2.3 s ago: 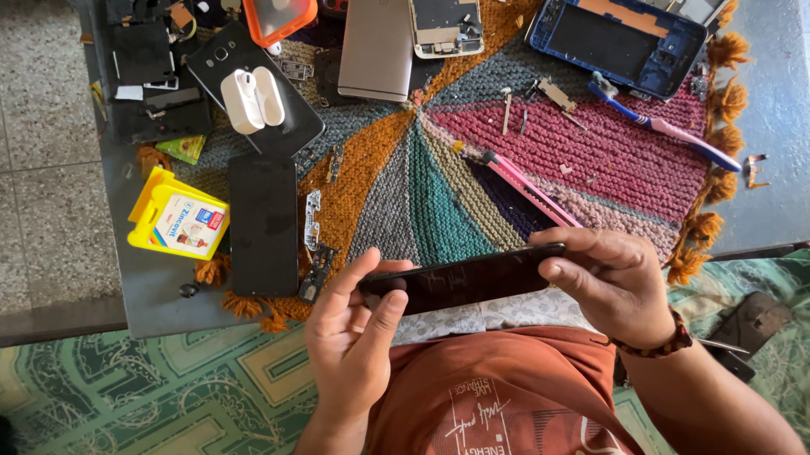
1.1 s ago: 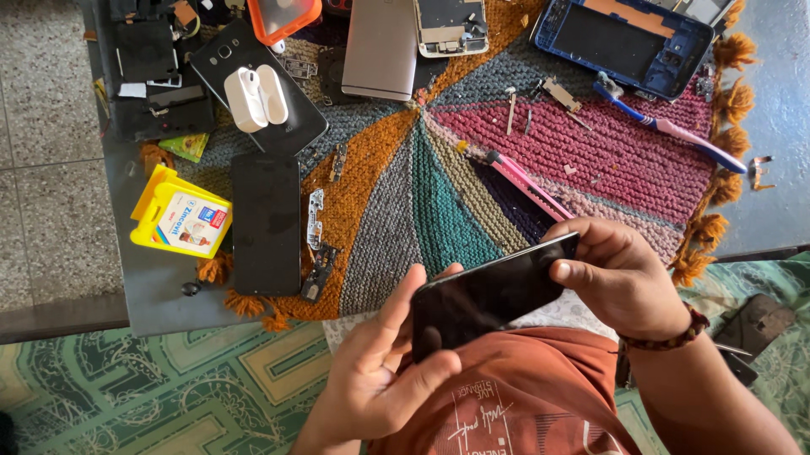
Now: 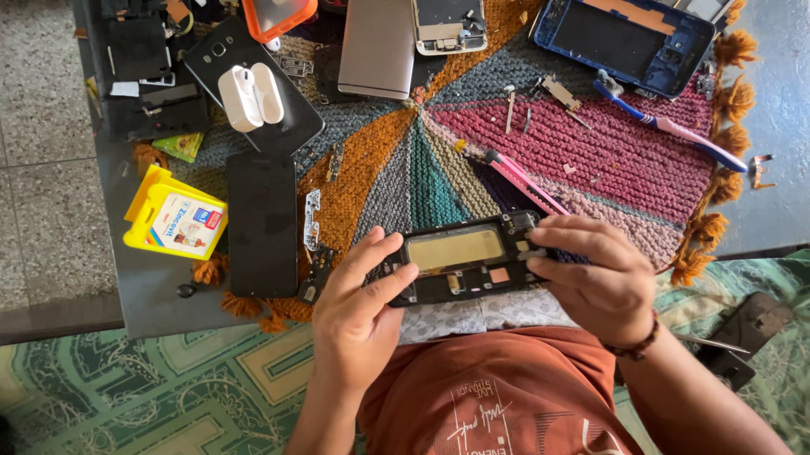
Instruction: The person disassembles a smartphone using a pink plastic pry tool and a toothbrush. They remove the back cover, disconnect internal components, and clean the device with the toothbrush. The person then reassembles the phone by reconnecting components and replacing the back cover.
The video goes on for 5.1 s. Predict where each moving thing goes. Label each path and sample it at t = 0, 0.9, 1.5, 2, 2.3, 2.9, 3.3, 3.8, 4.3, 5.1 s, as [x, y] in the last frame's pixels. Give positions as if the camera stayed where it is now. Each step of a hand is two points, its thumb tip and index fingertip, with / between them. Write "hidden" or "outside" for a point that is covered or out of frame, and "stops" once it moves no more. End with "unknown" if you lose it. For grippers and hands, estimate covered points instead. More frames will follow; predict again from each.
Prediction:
black smartphone with exposed internals: [462, 259] [475, 247] [456, 241] [465, 236] [475, 239] [506, 240] stops
pink utility knife: [526, 185] [526, 185] [526, 185] [601, 167] [702, 252] [588, 297] [602, 272] [588, 271] [589, 268] [575, 280]
left hand: [400, 287]/[414, 269] [443, 298]/[434, 271] [420, 280]/[428, 264] [453, 289]/[452, 263] [480, 296]/[470, 259] [481, 303]/[456, 255] [473, 294]/[455, 254] [468, 293]/[456, 255] [480, 299]/[455, 254] [471, 306]/[454, 252]
right hand: [534, 261]/[532, 258] [544, 250]/[539, 248] [536, 236]/[540, 203] [604, 201]/[616, 180] [670, 229]/[691, 225] [536, 283]/[561, 278] [543, 282]/[560, 272] [533, 283]/[549, 270] [534, 278]/[553, 266] [522, 281]/[545, 271]

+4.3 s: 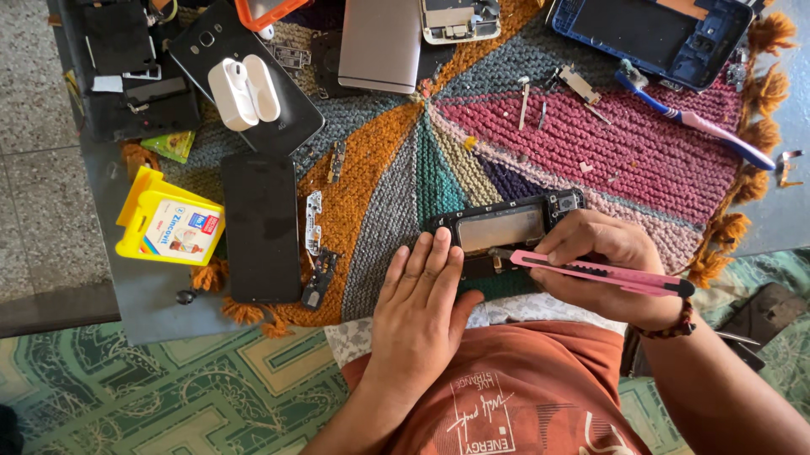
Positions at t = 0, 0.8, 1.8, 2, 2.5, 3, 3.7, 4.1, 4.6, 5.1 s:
pink utility knife: [599, 273] [582, 283] [530, 297] [524, 293] [641, 212] [622, 175] stops
pink and blue toothbrush: [695, 120] [695, 120] [695, 120] [695, 120] [695, 120] [695, 120] [775, 115] [749, 206] [584, 248] [578, 254]
left hand: [480, 296]/[455, 250] [470, 303]/[453, 248] [464, 299]/[453, 247] [464, 303]/[453, 248] [462, 298]/[452, 245] [464, 299]/[451, 246] [458, 296]/[450, 247] [455, 295]/[450, 248] [462, 297]/[460, 258] [456, 293]/[455, 266]
right hand: [537, 277]/[559, 266] [525, 280]/[549, 270] [505, 262]/[473, 237] [499, 261]/[475, 237] [597, 164]/[605, 162] [669, 150]/[663, 125] [756, 153]/[771, 135] [750, 218]/[747, 193] [603, 272]/[581, 235] [592, 273]/[552, 243]

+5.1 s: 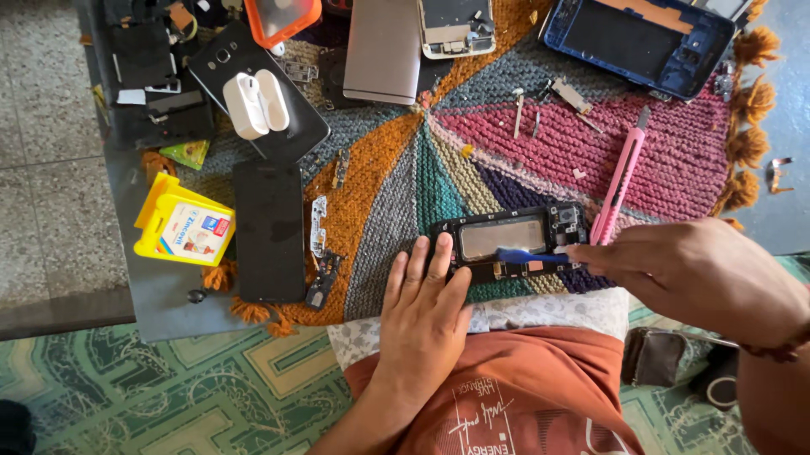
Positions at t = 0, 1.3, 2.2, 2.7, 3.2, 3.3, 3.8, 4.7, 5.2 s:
pink utility knife: [620, 182] [620, 182] [628, 187] [743, 215] [678, 318] [660, 327] [692, 305] [762, 304] [741, 245]
pink and blue toothbrush: [580, 258] [718, 146] [705, 153] stops
left hand: [462, 296]/[461, 269] [461, 295]/[463, 268] [472, 303]/[472, 262] [470, 301]/[469, 263] [508, 314]/[516, 276] [517, 325]/[536, 288] [530, 309]/[562, 265] [547, 296]/[567, 260] [540, 287]/[561, 250]
right hand: [594, 277]/[555, 247] [711, 175]/[727, 145] [624, 212]/[650, 174] [676, 229]/[679, 229] [622, 286]/[639, 286] [609, 293]/[628, 292] [644, 290]/[675, 241] [719, 318]/[699, 270] [636, 244]/[644, 235]

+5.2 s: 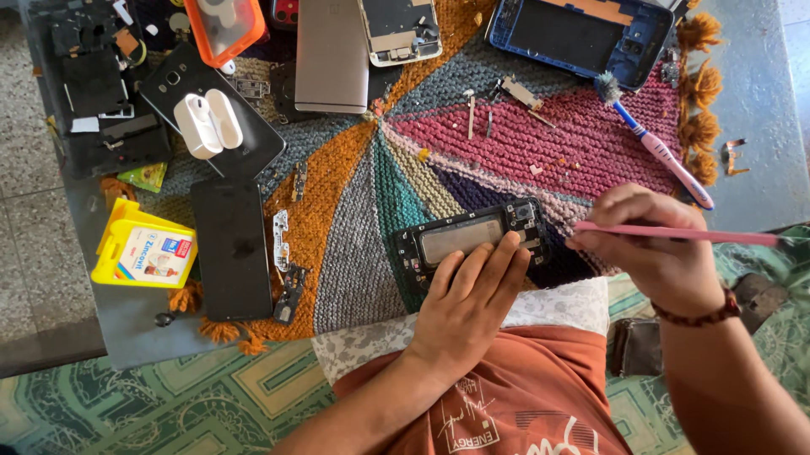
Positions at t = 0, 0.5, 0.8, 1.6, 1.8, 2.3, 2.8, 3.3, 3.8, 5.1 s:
pink utility knife: [677, 234] [642, 212] [648, 212] [614, 286] [609, 292] [634, 299] [549, 273] [649, 245] [665, 261] [648, 220]
right hand: [592, 239]/[598, 230] [564, 233]/[573, 215] [566, 231]/[576, 215] [551, 248]/[558, 249] [550, 245]/[557, 250] [581, 229]/[584, 231] [532, 233]/[533, 212] [607, 192]/[600, 180] [577, 244]/[586, 233] [561, 231]/[570, 220]

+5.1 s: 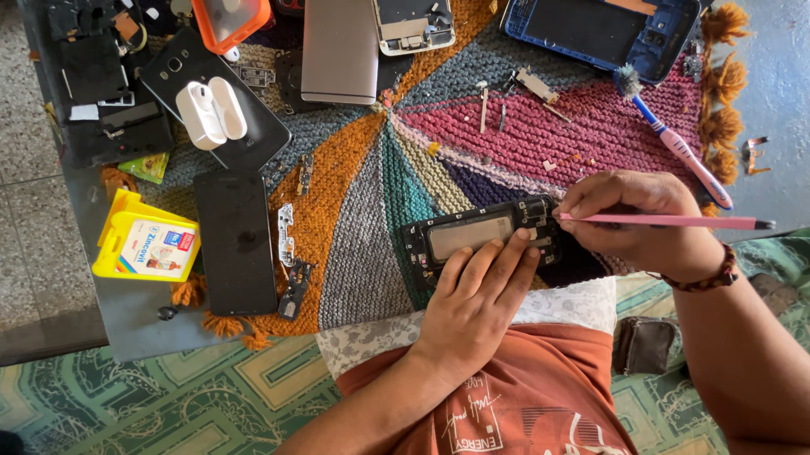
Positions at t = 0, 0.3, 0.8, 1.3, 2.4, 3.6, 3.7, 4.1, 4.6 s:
pink utility knife: [663, 220] [661, 212] [616, 292] [677, 238] [673, 230] [693, 244] [669, 251] [611, 289] [628, 280]
left hand: [512, 289]/[530, 251] [515, 288]/[529, 252] [512, 287]/[527, 248] [513, 287]/[527, 250] [516, 287]/[529, 251] [516, 292]/[535, 251] [516, 293]/[535, 251] [516, 298]/[532, 250] [504, 282]/[509, 242]
right hand: [571, 230]/[581, 218] [569, 227]/[580, 216] [558, 256]/[561, 251] [578, 215]/[598, 210] [577, 214]/[596, 211] [592, 216]/[607, 210] [584, 219]/[600, 215] [553, 231]/[574, 233] [556, 231]/[576, 230]

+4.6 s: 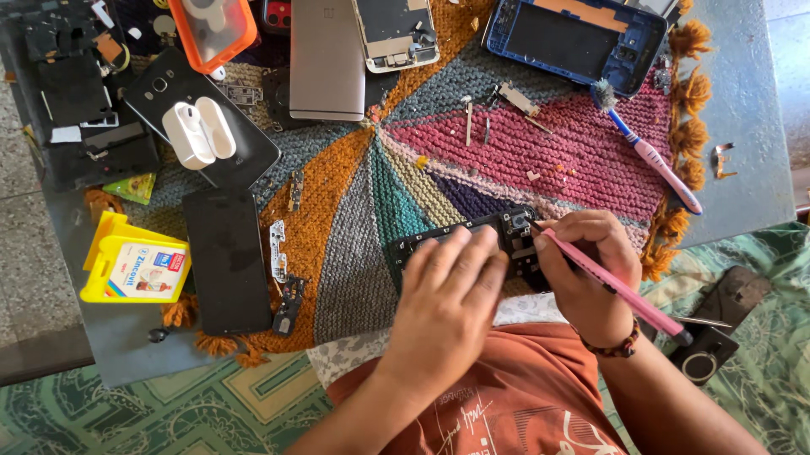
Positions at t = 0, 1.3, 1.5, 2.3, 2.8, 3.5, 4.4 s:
black smartphone with exposed internals: [466, 253] [459, 262] [459, 263] [459, 270] [459, 269] [460, 266] [453, 266]
pink utility knife: [613, 283] [618, 266] [621, 262] [652, 252] [649, 250] [577, 332] [546, 318]
left hand: [495, 289]/[498, 250] [492, 310]/[488, 258] [494, 300]/[482, 231] [475, 267]/[500, 220] [495, 297]/[491, 214] [508, 295]/[477, 218] [500, 278]/[475, 216]
right hand: [542, 237]/[562, 236] [536, 248]/[552, 241] [537, 242]/[555, 235] [557, 250]/[579, 244] [556, 238]/[575, 233] [517, 270]/[532, 270] [496, 254]/[511, 253]

